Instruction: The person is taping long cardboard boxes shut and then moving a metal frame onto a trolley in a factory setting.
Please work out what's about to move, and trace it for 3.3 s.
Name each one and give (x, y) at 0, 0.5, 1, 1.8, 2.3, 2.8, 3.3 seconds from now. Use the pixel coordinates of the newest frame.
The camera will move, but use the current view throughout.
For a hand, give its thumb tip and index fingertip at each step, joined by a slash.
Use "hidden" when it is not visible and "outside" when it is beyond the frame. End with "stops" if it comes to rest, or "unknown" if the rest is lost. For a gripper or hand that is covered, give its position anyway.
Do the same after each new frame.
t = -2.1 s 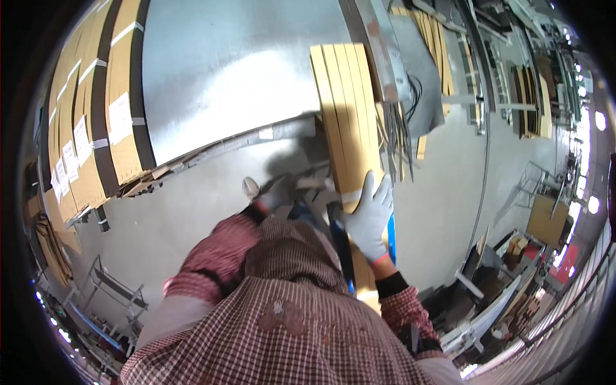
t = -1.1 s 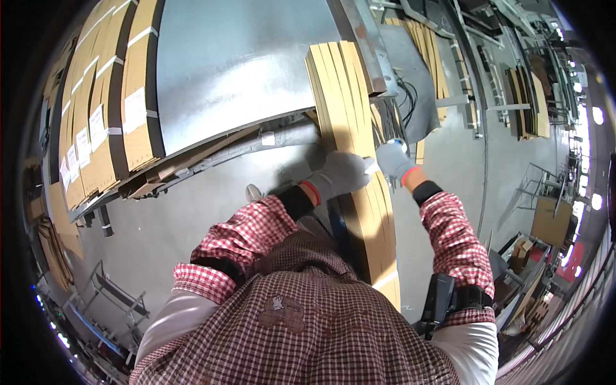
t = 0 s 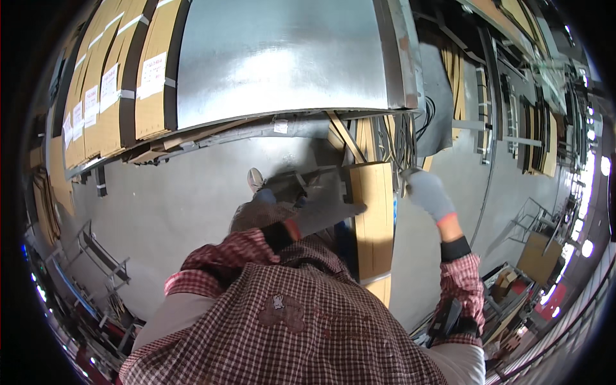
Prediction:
long bundle of cardboard strips: (373, 245) (370, 240) (371, 247) (374, 246) (371, 253) (271, 16) outside
roll of white tape: (409, 180) (402, 177) (401, 179) (400, 183) (400, 211) hidden hidden
left hand: (355, 200)/(342, 165) (330, 195)/(329, 174) (341, 193)/(347, 188) (388, 194)/(390, 170) (359, 179)/(351, 162) (206, 42)/(227, 13) (134, 230)/(139, 227)
right hand: (408, 187)/(404, 182) (402, 182)/(396, 176) (362, 200)/(395, 173) (400, 189)/(395, 183) (396, 213)/(395, 214) (327, 209)/(340, 183) (193, 28)/(202, 34)

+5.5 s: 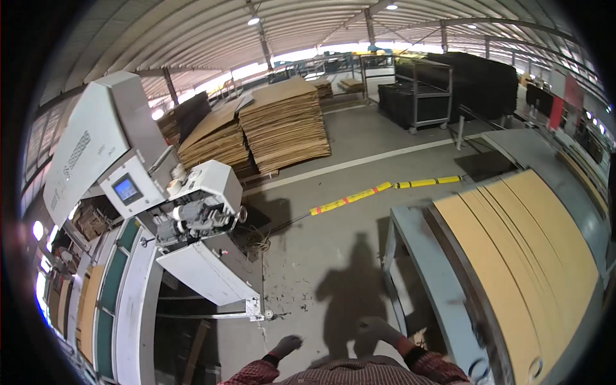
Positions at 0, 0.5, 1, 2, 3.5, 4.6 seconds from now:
metal trolley loaded with cardboard bundles: (334, 85) (334, 85) (334, 85) (334, 85) (334, 85) (347, 78)
left hand: (299, 341)/(301, 341) (315, 228)/(317, 228) (319, 185)/(319, 189) (342, 122)/(341, 124) (356, 79)/(356, 79) (364, 68)/(362, 69)
right hand: (358, 334)/(356, 327) (370, 213)/(366, 209) (369, 144)/(368, 146) (377, 111)/(377, 113) (365, 67)/(368, 68) (355, 64)/(354, 62)

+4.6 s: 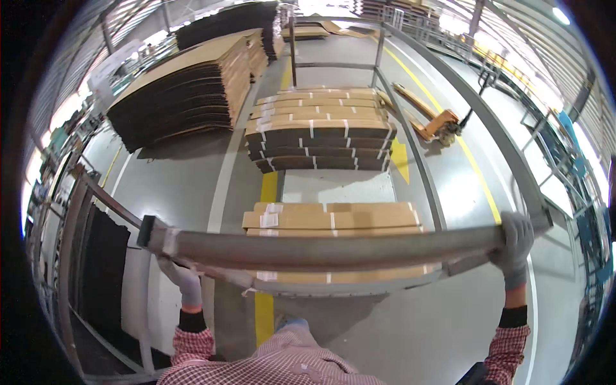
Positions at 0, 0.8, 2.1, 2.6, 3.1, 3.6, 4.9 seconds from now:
metal trolley loaded with cardboard bundles: (325, 183) (350, 162) (292, 115) stops
metal trolley loaded with black strips: (159, 351) (159, 351) (159, 351) (80, 273) (82, 285) (89, 319) hidden
left hand: (158, 254)/(163, 233) (137, 259)/(137, 237) (129, 298)/(123, 307) (68, 297)/(60, 301) (66, 273)/(59, 288) unknown
right hand: (488, 238)/(505, 215) (498, 197)/(503, 181) (341, 62)/(339, 51) (107, 235)/(108, 239) (87, 241)/(88, 252) (130, 213)/(131, 221) (225, 298)/(216, 292)

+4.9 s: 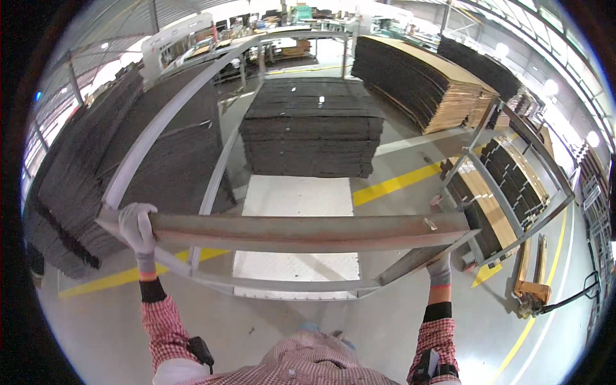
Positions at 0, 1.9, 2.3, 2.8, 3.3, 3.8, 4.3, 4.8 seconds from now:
metal trolley loaded with black strips: (304, 168) (326, 383) outside outside (376, 374) (329, 347) (289, 371) hidden
left hand: (145, 213)/(149, 212) outside/(492, 381) outside unknown
right hand: (434, 246)/(429, 238) (496, 349)/(509, 334) (492, 359)/(494, 355) (486, 256)/(493, 254) (460, 235)/(464, 228) (300, 170)/(286, 151) (203, 372)/(186, 358) outside

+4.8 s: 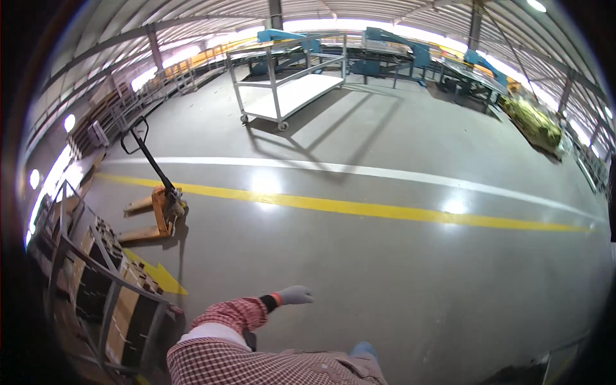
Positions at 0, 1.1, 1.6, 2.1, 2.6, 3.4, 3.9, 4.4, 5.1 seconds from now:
empty metal trolley with white deck: (292, 93) (292, 93) (292, 93) (255, 75) (249, 72) (261, 103) (235, 137) (189, 118) (143, 144)
left hand: (313, 300)/(311, 298) (261, 178)/(264, 180) (249, 140)/(250, 142) (227, 144)/(228, 146) (233, 105)/(230, 106) (236, 74)/(233, 77) (210, 98)/(207, 102) (131, 127)/(131, 129) (112, 149)/(116, 151)
right hand: (373, 324)/(376, 324) (299, 132)/(298, 136) (251, 65)/(252, 64) (258, 60)/(263, 57) (264, 62)/(268, 57) (331, 70)/(333, 68) (319, 87)/(321, 86) (282, 57)/(291, 63) (228, 81)/(240, 81)

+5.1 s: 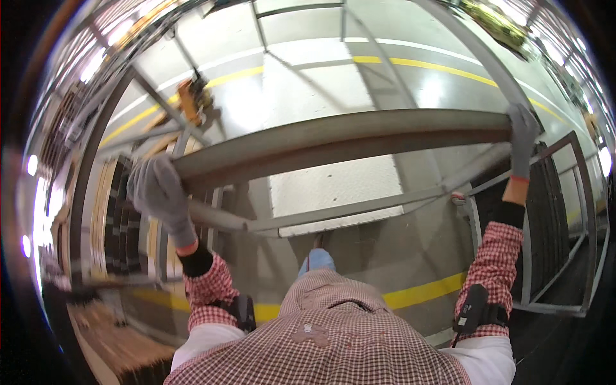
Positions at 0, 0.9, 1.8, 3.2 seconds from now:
empty metal trolley with white deck: (325, 140) (319, 130) (357, 171) (456, 286)
left hand: (159, 158)/(167, 156) (92, 213)/(90, 195) (350, 318)/(348, 303) (517, 355)/(528, 342)
right hand: (512, 106)/(511, 105) (523, 98)/(518, 98) (506, 241)/(504, 237) outside

